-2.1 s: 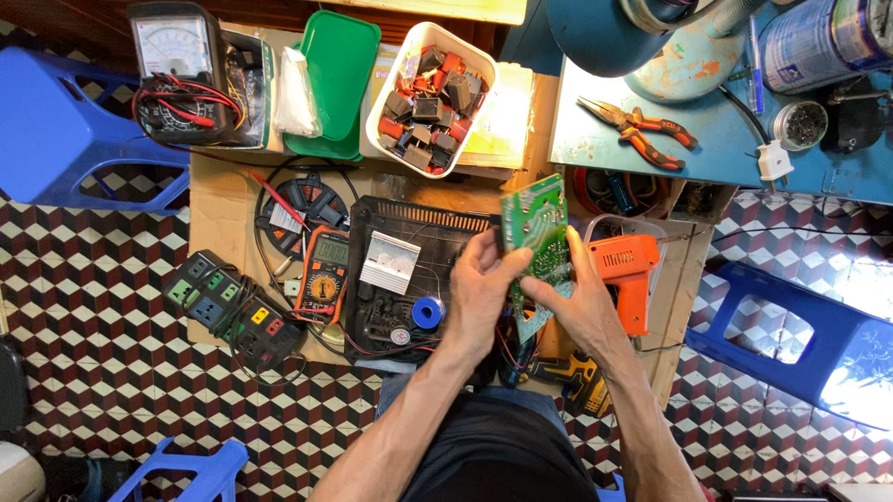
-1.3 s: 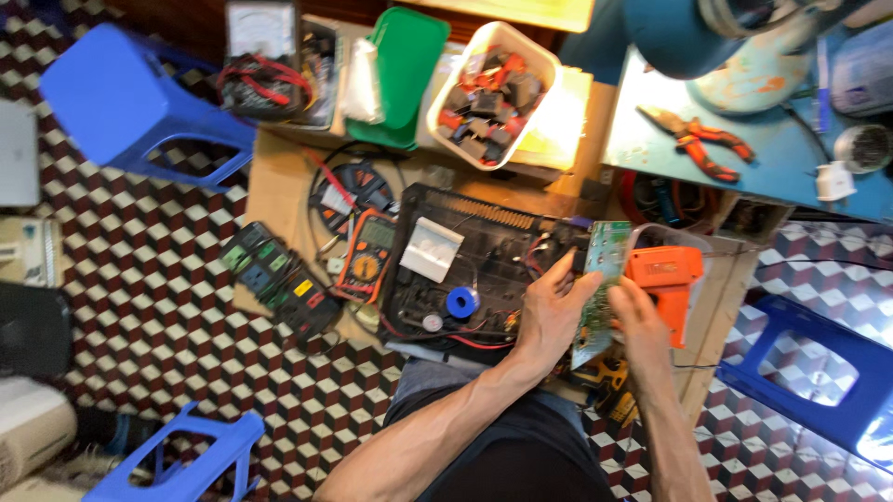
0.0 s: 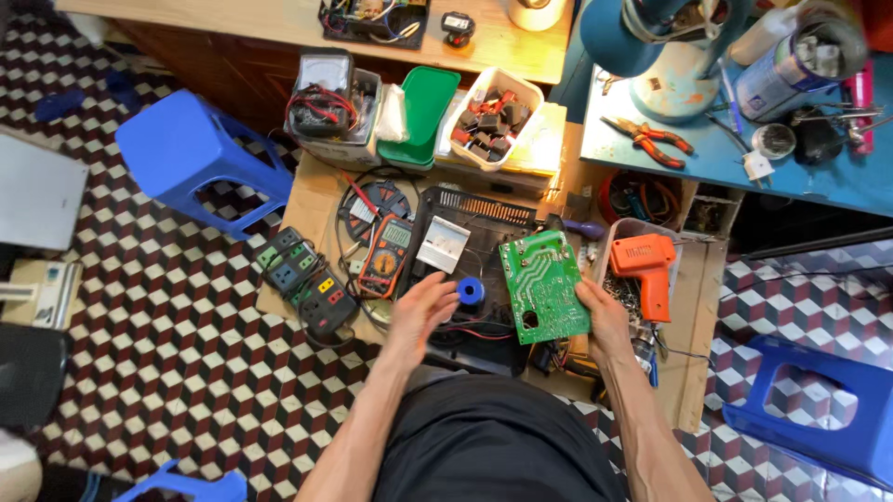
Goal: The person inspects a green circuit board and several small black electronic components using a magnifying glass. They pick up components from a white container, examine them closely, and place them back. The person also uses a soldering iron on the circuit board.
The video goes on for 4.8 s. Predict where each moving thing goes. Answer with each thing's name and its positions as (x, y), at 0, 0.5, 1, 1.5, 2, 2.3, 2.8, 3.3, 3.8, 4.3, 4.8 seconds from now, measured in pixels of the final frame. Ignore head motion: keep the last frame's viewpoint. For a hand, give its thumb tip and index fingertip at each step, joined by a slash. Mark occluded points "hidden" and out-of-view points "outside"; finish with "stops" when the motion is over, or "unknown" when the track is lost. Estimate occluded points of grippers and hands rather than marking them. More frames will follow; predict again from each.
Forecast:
green circuit board: (544, 286) (525, 273) (487, 272) (493, 269) (490, 266) (480, 269) (475, 267) (490, 263) (498, 259) (503, 252) (503, 252)
small black box capacitor: hidden hidden hidden hidden hidden (349, 190) (359, 147) (421, 119) (496, 102) (517, 104) (530, 92)
left hand: (436, 286)/(440, 277) (346, 312)/(360, 313) (316, 239)/(316, 228) (334, 213)/(333, 206) (386, 212)/(370, 195) (362, 193)/(348, 173) (358, 161)/(356, 140) (422, 137)/(421, 108) (500, 121)/(493, 91) (508, 87)/(518, 97) (516, 85)/(528, 107)
right hand: (580, 287)/(574, 277) (569, 265)/(565, 259) (532, 306)/(559, 280) (492, 314)/(531, 304) (481, 310)/(514, 301) (481, 300)/(510, 287) (473, 275)/(497, 259) (485, 271)/(505, 257) (507, 248)/(519, 239) (549, 121)/(558, 109) (533, 90)/(542, 90)

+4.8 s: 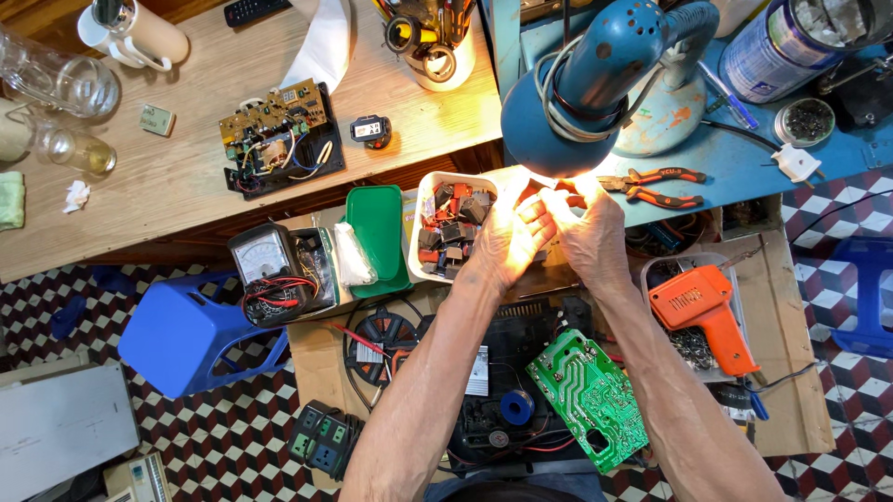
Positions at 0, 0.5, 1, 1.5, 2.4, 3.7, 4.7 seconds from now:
small black box capacitor: (541, 181) (552, 186) (544, 194) (548, 193) (549, 211) (551, 221) (546, 220)
left hand: (519, 174)/(543, 184) (541, 198)/(545, 184) (556, 208)/(548, 190) (547, 217)/(559, 191) (562, 233)/(550, 196) (569, 239)/(545, 205) (525, 220)/(530, 207)
right hand: (548, 192)/(558, 181) (565, 202)/(572, 183) (568, 213)/(566, 190) (570, 195)/(562, 186) (563, 211)/(556, 203) (575, 217)/(566, 217) (566, 214)/(555, 209)

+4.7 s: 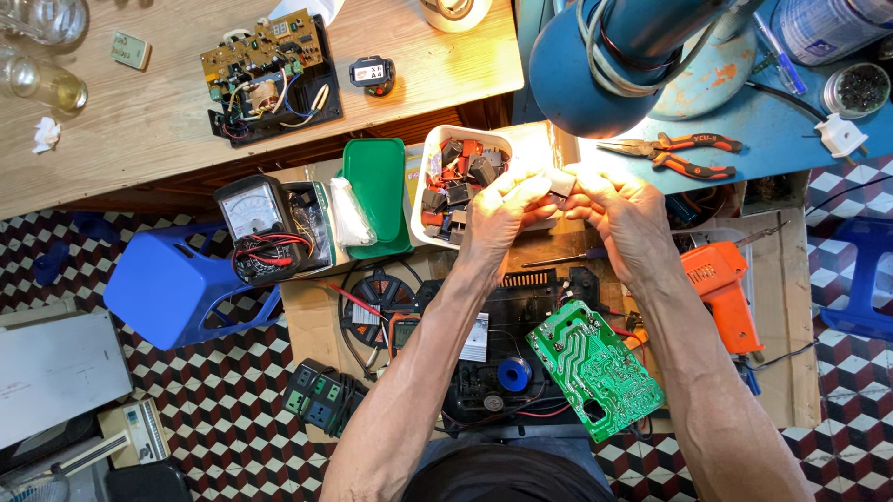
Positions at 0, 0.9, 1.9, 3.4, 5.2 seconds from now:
small black box capacitor: (561, 183) (559, 178) (560, 181) (558, 184) (527, 318)
left hand: (538, 182)/(543, 168) (555, 191)/(552, 172) (555, 195)/(552, 176) (556, 198)/(543, 182) (533, 332)/(530, 305)
right hand: (585, 177)/(571, 171) (576, 190)/(573, 166) (576, 191)/(573, 170) (572, 195)/(569, 175) outside

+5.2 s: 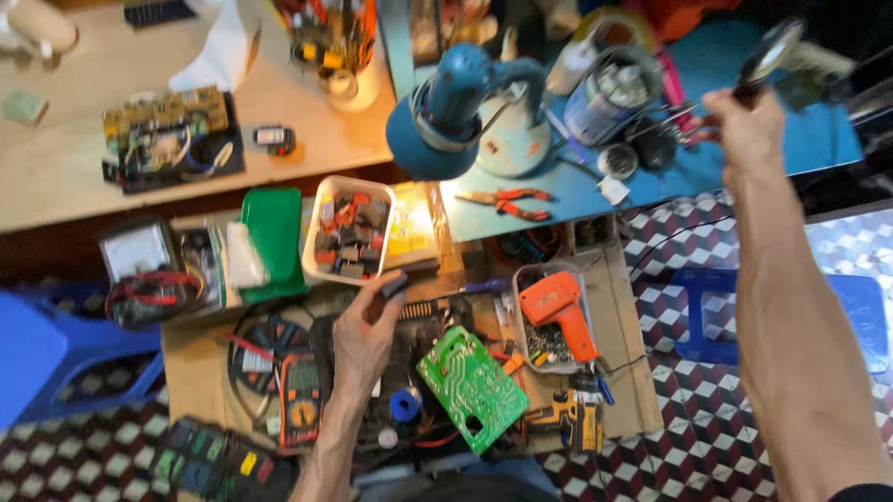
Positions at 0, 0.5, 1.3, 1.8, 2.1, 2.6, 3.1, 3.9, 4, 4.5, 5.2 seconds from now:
small black box capacitor: (395, 286) (371, 259) (426, 155) hidden hidden hidden hidden hidden hidden hidden hidden
black magnifying glass with stand: (751, 81) (675, 114) (526, 180) (459, 174) (459, 175) (458, 178) (460, 181) (470, 176) stops
left hand: (401, 297)/(397, 274) (375, 265)/(365, 251) (428, 166)/(420, 153) (431, 167)/(424, 150) (436, 163)/(430, 147) (450, 159)/(442, 143) (455, 159)/(447, 143) (451, 169)/(443, 151) (450, 169)/(444, 150) (451, 167)/(444, 148) (447, 172)/(441, 156)

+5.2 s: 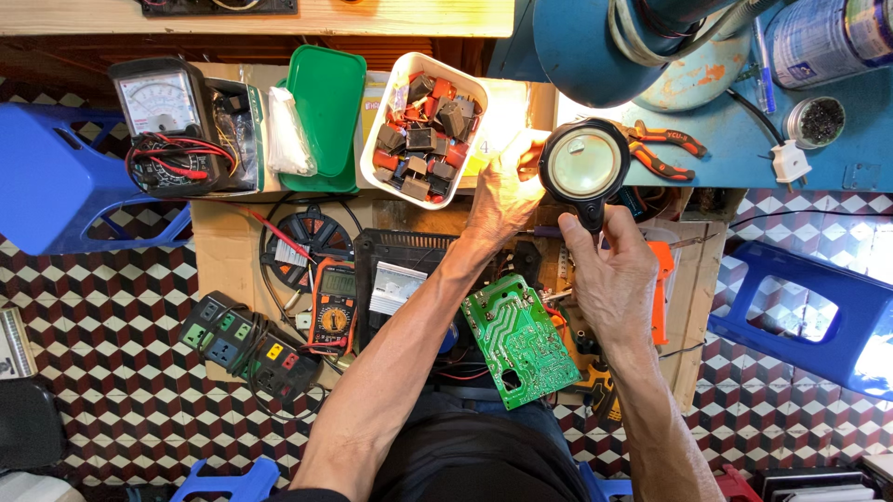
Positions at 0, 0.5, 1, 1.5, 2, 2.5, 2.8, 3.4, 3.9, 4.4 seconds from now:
small black box capacitor: hidden hidden (520, 211) (503, 204) (531, 178) (560, 178) (571, 151) (572, 150) hidden hidden
black magnifying glass with stand: (587, 190) (588, 190) (626, 219) (639, 251) (638, 255) (646, 220) (662, 204) (617, 195) (573, 195) (575, 195)
left hand: (556, 165)/(556, 143) (556, 165)/(555, 143) (516, 226)/(508, 211) (501, 213)/(494, 183) (544, 193)/(537, 164) (553, 164)/(560, 157) (566, 164)/(561, 137) (571, 163)/(562, 142) (564, 172)/(560, 151) (563, 166)/(562, 144)
right hand: (568, 222)/(577, 220) (567, 219)/(578, 219) (600, 246)/(605, 246) (613, 279)/(613, 271) (617, 280)/(614, 278) (625, 246)/(618, 242) (640, 228)/(631, 226) (594, 215)/(582, 224) (550, 215)/(542, 219) (549, 217)/(538, 224)

